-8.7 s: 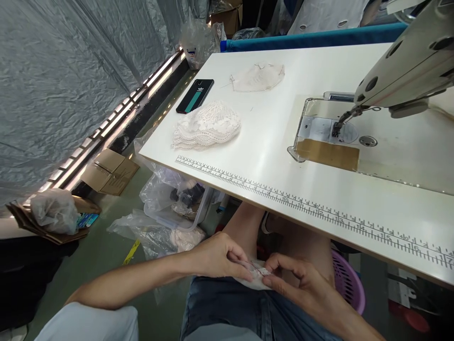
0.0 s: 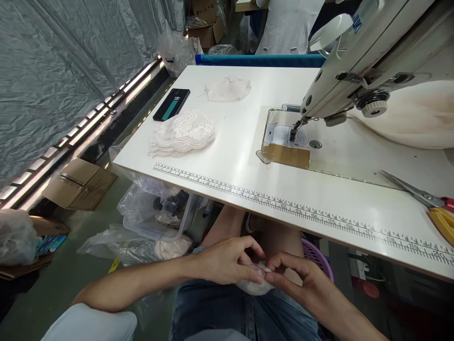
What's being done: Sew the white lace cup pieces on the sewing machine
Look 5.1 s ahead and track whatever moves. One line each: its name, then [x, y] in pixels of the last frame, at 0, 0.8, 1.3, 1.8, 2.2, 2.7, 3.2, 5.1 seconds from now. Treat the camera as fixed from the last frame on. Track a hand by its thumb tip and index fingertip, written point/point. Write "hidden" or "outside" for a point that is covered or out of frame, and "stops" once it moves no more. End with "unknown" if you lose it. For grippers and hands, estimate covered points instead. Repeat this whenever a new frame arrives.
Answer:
sewn white lace cup: [257, 281] [259, 281] [212, 150] [228, 83] [227, 88] stops
white lace piece: hidden hidden hidden hidden hidden hidden [199, 136] [263, 176]
left hand: [266, 285]/[262, 260] [267, 285]/[262, 280] [134, 125]/[190, 126] [212, 68]/[208, 61] [202, 115]/[206, 110] [198, 130]/[200, 129] [185, 105]/[189, 115] [274, 185]/[306, 176]
right hand: [264, 273]/[268, 279] [260, 277]/[266, 285] [230, 83]/[239, 107] [242, 56]/[247, 54] [223, 91]/[225, 97] [201, 118]/[216, 134] [202, 120]/[213, 132] outside

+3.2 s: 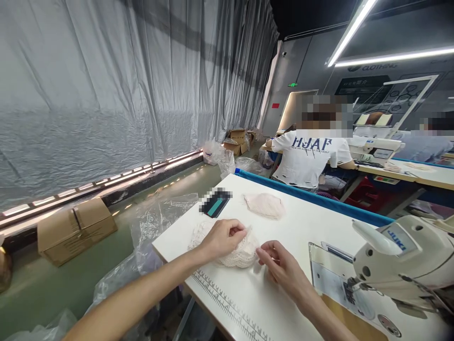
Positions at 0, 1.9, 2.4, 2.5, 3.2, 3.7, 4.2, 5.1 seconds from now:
white lace piece: [240, 246] outside outside stops
left hand: [248, 230]/[246, 237] outside unknown

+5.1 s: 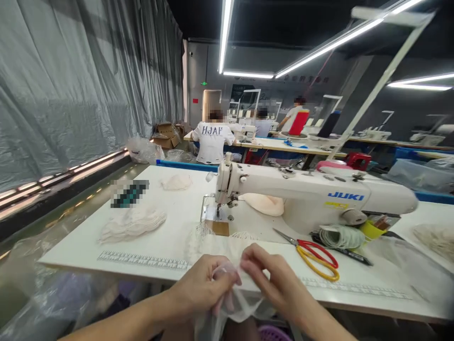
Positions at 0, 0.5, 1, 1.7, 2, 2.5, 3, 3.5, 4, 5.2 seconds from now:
sheer mesh lining piece: [238, 298] [207, 335] [219, 319] [216, 320] [223, 312] [245, 264] [256, 239] [266, 229] [258, 228] [258, 228]
sheer mesh lining piece: hidden hidden hidden hidden hidden hidden hidden hidden [282, 219] [198, 296]
left hand: [244, 275]/[241, 291] [227, 324]/[231, 327] [229, 318]/[230, 322] [219, 311]/[213, 316] [227, 326]/[225, 308] [238, 337]/[238, 339] [241, 246]/[249, 236] [251, 233]/[257, 228] [261, 215]/[272, 210] [205, 298]/[208, 305]
right hand: [245, 265]/[248, 270] [224, 271]/[242, 293] [224, 276]/[238, 297] [229, 315]/[238, 325] [229, 300]/[235, 315] [243, 327]/outside [265, 229]/[266, 231] unknown

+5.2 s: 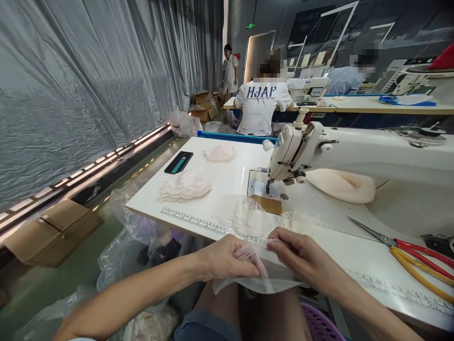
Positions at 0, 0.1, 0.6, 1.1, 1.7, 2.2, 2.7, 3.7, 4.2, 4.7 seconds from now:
white lace piece: [248, 218] [248, 218] [248, 218] [256, 222] [256, 223] [264, 220] [260, 216] [268, 213] [272, 207] [272, 207]
sheer mesh lining piece: [255, 272] [259, 274] [263, 194] [256, 221] [251, 224] [259, 221] [262, 216] [268, 210] [274, 206] [274, 206]
left hand: [266, 278]/[268, 285] [266, 284]/[262, 289] [248, 180]/[249, 187] [244, 221]/[242, 222] [256, 197]/[256, 194] [266, 198]/[266, 196] [259, 190]/[263, 191] [264, 191]/[265, 195] [279, 215]/[272, 204] [270, 200]/[268, 203]
right hand: [267, 239]/[278, 257] [269, 249]/[281, 265] [283, 211]/[273, 206] unknown

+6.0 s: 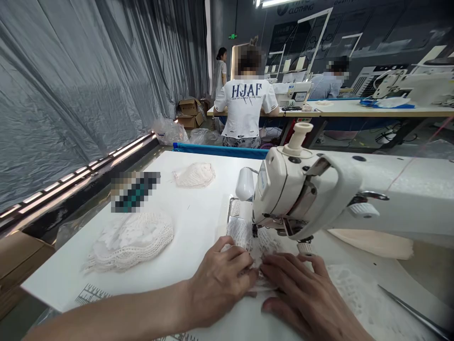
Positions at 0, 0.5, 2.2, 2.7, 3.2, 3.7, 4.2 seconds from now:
white lace piece: [258, 251] [250, 226] [234, 299] [218, 329] outside outside outside
sheer mesh lining piece: [258, 263] [252, 236] [234, 306] [213, 340] outside outside outside
left hand: [260, 287]/[258, 273] [257, 254]/[257, 242] outside/[256, 333] [228, 289]/[221, 286] outside/[234, 329] outside outside
right hand: [265, 298]/[261, 273] [266, 268]/[260, 240] [268, 299]/[262, 273] [245, 307]/[249, 295] outside outside outside

